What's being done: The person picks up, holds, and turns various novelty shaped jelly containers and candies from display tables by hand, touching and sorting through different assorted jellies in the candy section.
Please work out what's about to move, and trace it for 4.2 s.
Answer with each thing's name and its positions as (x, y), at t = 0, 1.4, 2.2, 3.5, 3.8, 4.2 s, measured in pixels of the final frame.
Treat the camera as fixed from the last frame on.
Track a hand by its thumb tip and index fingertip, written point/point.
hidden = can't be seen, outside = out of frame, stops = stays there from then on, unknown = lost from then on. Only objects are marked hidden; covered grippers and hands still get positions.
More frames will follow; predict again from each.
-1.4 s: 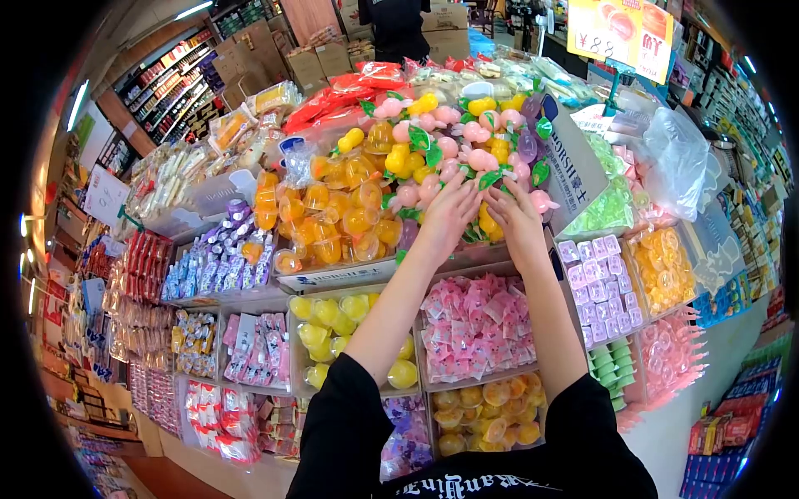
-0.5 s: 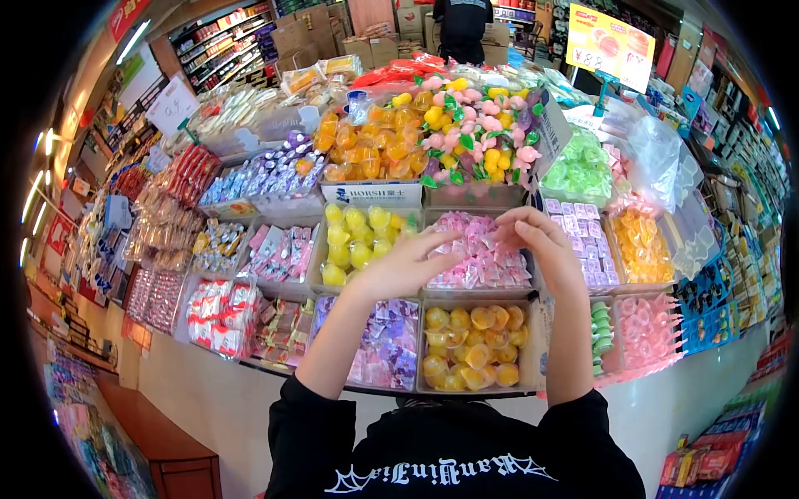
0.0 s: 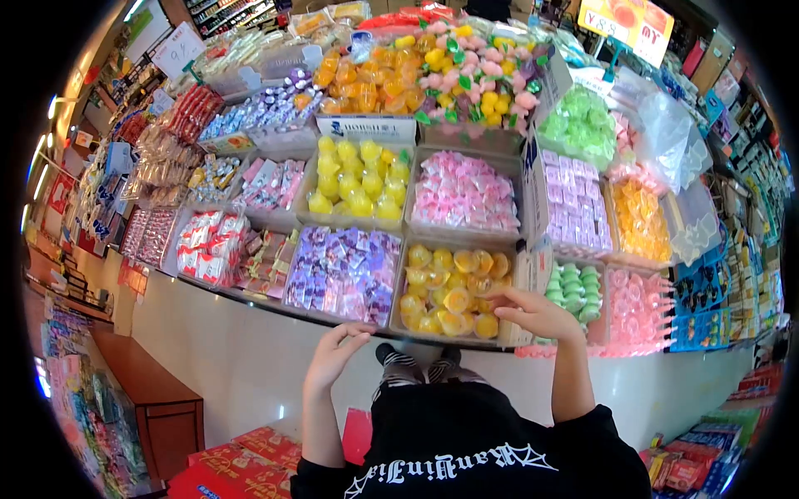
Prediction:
left hand: (368, 340)/(371, 342) (497, 460)/(514, 452) outside unknown
right hand: (498, 310)/(490, 299) outside outside unknown

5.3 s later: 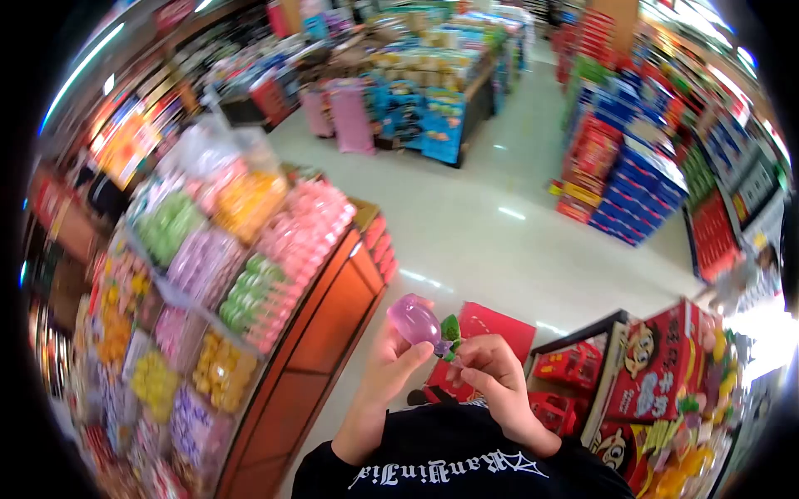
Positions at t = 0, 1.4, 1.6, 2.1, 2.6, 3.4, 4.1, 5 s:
purple eggplant-shaped jelly with green leaf: (417, 323) (279, 355) (271, 375) (237, 449) outside (164, 476) (135, 401) (136, 347)
left hand: (429, 346)/(418, 301) (285, 356)/(258, 343) (276, 374)/(250, 363) (238, 455)/(215, 444) outside (160, 473)/(154, 472) (133, 406)/(130, 402) (137, 351)/(137, 349)
right hand: (467, 372)/(462, 350) (292, 355)/(290, 355) (281, 368)/(283, 369) (237, 432)/(236, 431) outside (157, 458)/(165, 460) (138, 383)/(145, 391) (143, 341)/(147, 340)

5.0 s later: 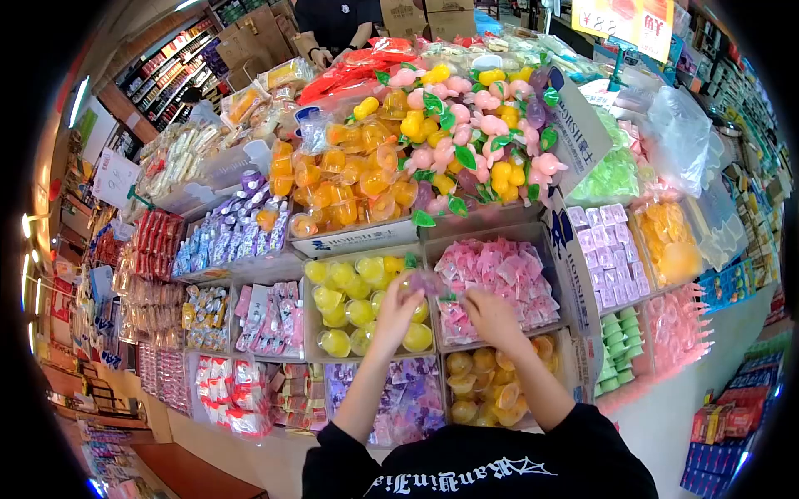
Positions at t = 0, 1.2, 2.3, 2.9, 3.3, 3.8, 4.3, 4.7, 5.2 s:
purple eggplant-shaped jelly with green leaf: (426, 283) (438, 196) (438, 196) hidden hidden hidden hidden hidden hidden
left hand: (421, 293)/(413, 275) (444, 315)/(424, 282) (547, 486)/(548, 454) outside/(525, 487) outside outside unknown
right hand: (465, 303)/(468, 302) (510, 292)/(511, 298) (605, 454)/(602, 447) outside outside outside unknown

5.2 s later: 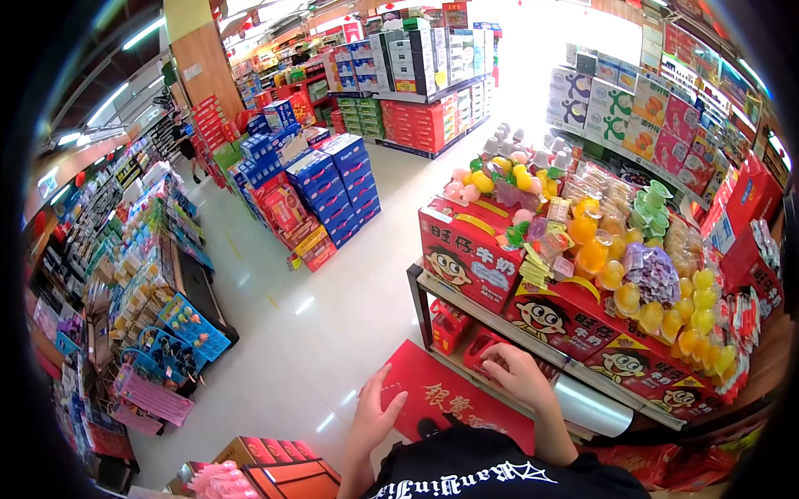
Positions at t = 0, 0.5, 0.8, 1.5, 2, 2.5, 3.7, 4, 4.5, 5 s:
pink rabbit-shaped jelly with green leaf: (453, 191) (453, 191) (453, 191) (453, 191) (447, 197) (403, 204) (372, 372) (376, 481) outside hidden
left hand: (403, 395)/(387, 368) (405, 336)/(397, 315) (422, 264)/(417, 247) (447, 199)/(448, 182) (442, 195)/(450, 179) (392, 189)/(401, 190) (345, 373)/(352, 367) outside/(356, 490) outside unknown
right hand: (487, 366)/(489, 358) (459, 307)/(459, 303) (465, 238)/(464, 228) (457, 206)/(461, 194) (439, 201)/(449, 192) (420, 200)/(422, 195) (381, 342)/(385, 341) (366, 453)/(378, 455) outside unknown

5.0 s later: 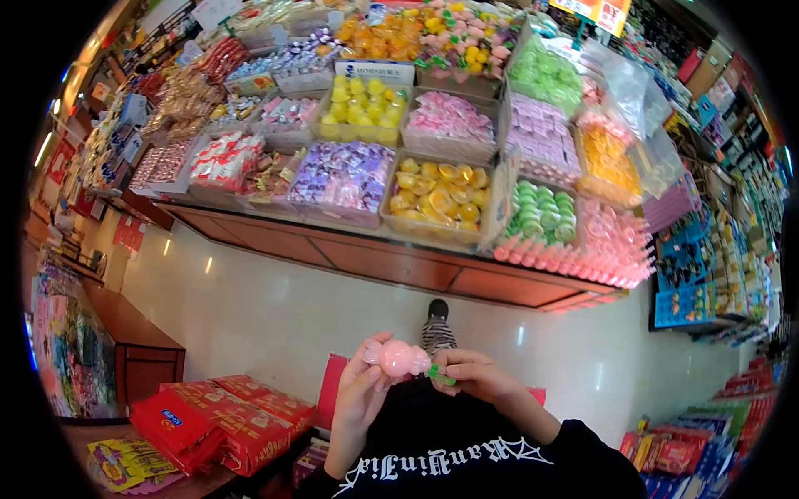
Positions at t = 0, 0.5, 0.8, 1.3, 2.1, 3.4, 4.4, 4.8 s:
pink rabbit-shaped jelly with green leaf: (397, 359) (415, 189) (442, 163) (439, 111) (465, 18) hidden hidden hidden
left hand: (370, 367)/(385, 335) (426, 204)/(415, 186) (447, 178)/(444, 170) (447, 130)/(430, 111) (467, 16)/(467, 19) (404, 274)/(404, 282) (393, 293)/(395, 299) (414, 340)/(415, 344)
right hand: (450, 370)/(441, 383) (450, 218)/(447, 225) (459, 192)/(450, 195) (443, 139)/(437, 142) (467, 19)/(464, 24) (579, 188)/(567, 186) (509, 384)/(510, 373) (518, 461)/(521, 448)

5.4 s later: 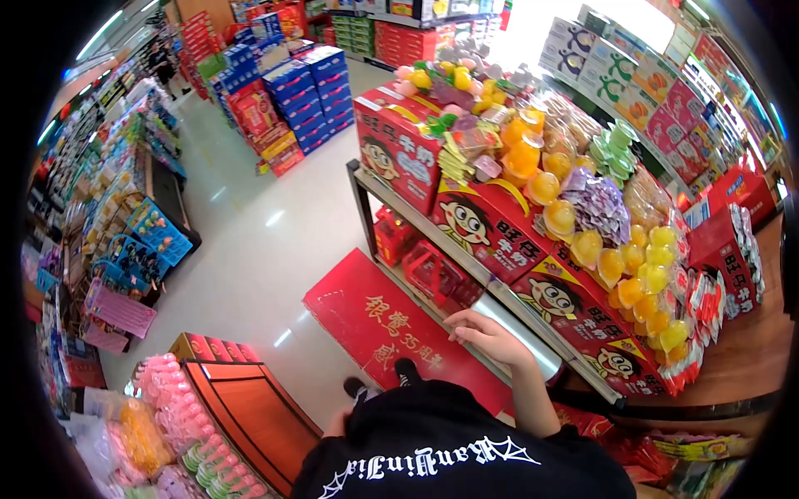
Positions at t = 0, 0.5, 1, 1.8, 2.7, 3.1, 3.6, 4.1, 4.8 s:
right hand: (457, 333)/(446, 326) (473, 288)/(466, 283) (419, 206)/(416, 203) (453, 135)/(449, 127) (407, 83)/(415, 79) (385, 85)/(395, 82) (391, 90)/(401, 87) (397, 87)/(407, 82) (398, 94)/(402, 92)

